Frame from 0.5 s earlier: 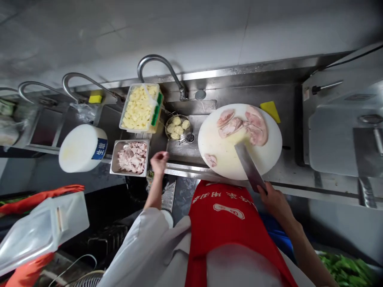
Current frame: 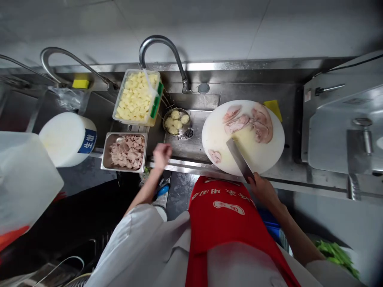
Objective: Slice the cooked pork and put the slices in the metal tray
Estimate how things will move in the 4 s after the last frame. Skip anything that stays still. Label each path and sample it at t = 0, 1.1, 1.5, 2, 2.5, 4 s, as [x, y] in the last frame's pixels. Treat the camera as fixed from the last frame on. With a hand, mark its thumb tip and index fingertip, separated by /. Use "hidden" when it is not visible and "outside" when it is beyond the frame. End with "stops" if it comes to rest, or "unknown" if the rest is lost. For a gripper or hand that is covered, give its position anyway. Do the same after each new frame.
steel cleaver: [239, 159] [242, 157] [244, 157] [251, 160] [249, 165] [250, 152]
small piece of cooked pork: [215, 156] [231, 159] [232, 160] [233, 157] [233, 154] [231, 157]
left hand: [184, 151]/[185, 149] [235, 156]/[237, 156] [234, 155]/[236, 154] [240, 155]/[241, 154] [240, 157]/[241, 158] [235, 162]/[237, 157]

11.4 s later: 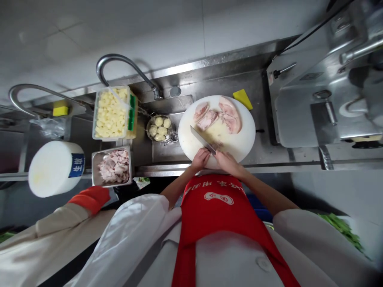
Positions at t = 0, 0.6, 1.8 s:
steel cleaver: [203, 140] [202, 140] [224, 160]
left hand: [210, 155]/[212, 154] [209, 156]/[212, 153] [223, 152]/[222, 141]
right hand: [217, 157]/[217, 156] [216, 155]/[217, 154] [224, 174]/[228, 179]

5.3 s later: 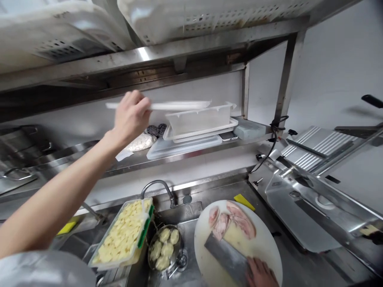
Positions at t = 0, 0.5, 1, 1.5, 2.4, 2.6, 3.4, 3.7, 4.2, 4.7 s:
wet clear lid with white rim: [159, 105] [142, 128] [120, 158] [89, 200] [112, 210] [72, 202] [54, 174] hidden hidden [201, 127]
clear plastic box: [200, 119] [200, 119] [200, 119] [197, 112] [194, 112] [195, 112] [194, 122] [194, 122] [195, 112] hidden
large white plastic lid: [200, 132] [200, 132] [197, 132] [193, 126] [193, 126] [190, 126] [187, 137] stops
smaller translucent white lid: [202, 137] [202, 137] [202, 137] [202, 137] [195, 130] [192, 130] [189, 142] stops

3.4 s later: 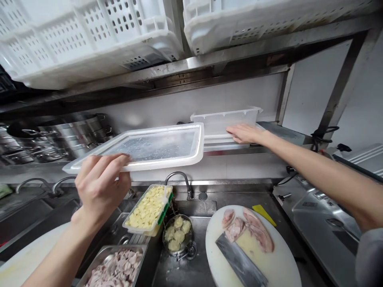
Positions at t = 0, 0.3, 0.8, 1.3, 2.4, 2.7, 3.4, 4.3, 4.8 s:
wet clear lid with white rim: [144, 147] [196, 105] [196, 140] [228, 132] [220, 118] [221, 127] [224, 138] stops
clear plastic box: [226, 121] [226, 121] [227, 114] hidden [218, 105] [219, 114] [221, 126] stops
large white plastic lid: [221, 136] [221, 136] [221, 136] [221, 136] [222, 121] [222, 129] [224, 141] stops
smaller translucent white lid: [220, 141] [220, 141] [220, 141] [220, 141] [228, 126] [239, 140] [249, 186] [234, 167] [235, 174]
bluish translucent lid: [220, 147] [220, 147] [220, 147] [220, 147] [220, 147] [220, 147] [220, 147] [200, 118] [173, 197]
left hand: [122, 168]/[133, 161] [169, 119]/[177, 120] [178, 151]/[189, 150] [212, 134]/[209, 126] [209, 123]/[209, 120] [211, 131]/[209, 126] [212, 148]/[214, 134] [182, 102]/[178, 99] unknown
right hand: [234, 138]/[230, 135] [230, 137]/[230, 134] [240, 103]/[245, 103] unknown

